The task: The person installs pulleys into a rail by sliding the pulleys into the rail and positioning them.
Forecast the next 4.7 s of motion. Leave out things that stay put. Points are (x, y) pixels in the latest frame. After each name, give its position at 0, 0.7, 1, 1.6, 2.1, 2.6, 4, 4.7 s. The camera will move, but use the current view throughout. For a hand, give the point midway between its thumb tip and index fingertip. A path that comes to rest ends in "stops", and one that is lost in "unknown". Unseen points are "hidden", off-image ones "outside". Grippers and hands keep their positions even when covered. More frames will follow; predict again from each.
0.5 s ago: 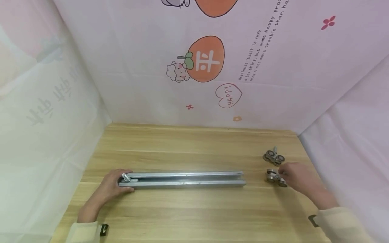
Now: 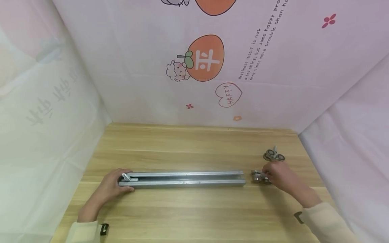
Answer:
metal four-wheel pulley with bolt: (260, 178) (252, 179) (251, 179) (249, 179) (245, 178) (241, 178) (214, 178) (200, 178)
right hand: (269, 175) (260, 176) (259, 176) (256, 176) (250, 176) (245, 176) (220, 176) (207, 177)

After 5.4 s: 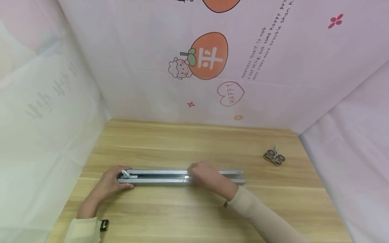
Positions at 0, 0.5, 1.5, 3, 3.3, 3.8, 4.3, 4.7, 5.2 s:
right hand: (197, 175) (186, 176) (184, 172) (283, 138) (286, 147) (279, 150) stops

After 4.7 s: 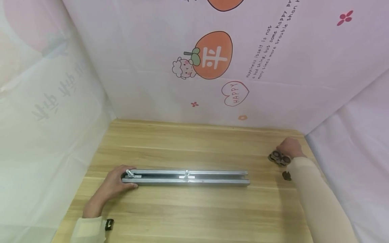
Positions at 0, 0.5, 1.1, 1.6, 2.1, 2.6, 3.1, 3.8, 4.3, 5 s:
metal four-wheel pulley with bolt: (280, 158) (280, 159) (279, 160) (278, 163) (277, 165) (276, 166) (276, 166) (273, 169) (265, 174) (257, 180)
right hand: (286, 151) (286, 150) (286, 148) (286, 153) (284, 160) (282, 164) (281, 165) (278, 168) (272, 173) (265, 180)

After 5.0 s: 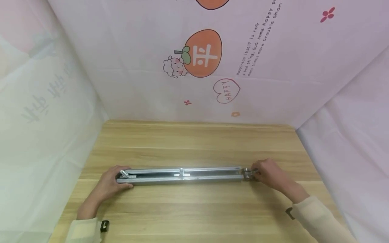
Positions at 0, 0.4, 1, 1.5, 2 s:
metal four-wheel pulley with bolt: (250, 174) (248, 174) (244, 174) (240, 173) (235, 173)
right hand: (259, 175) (253, 174) (246, 173) (242, 173) (238, 173)

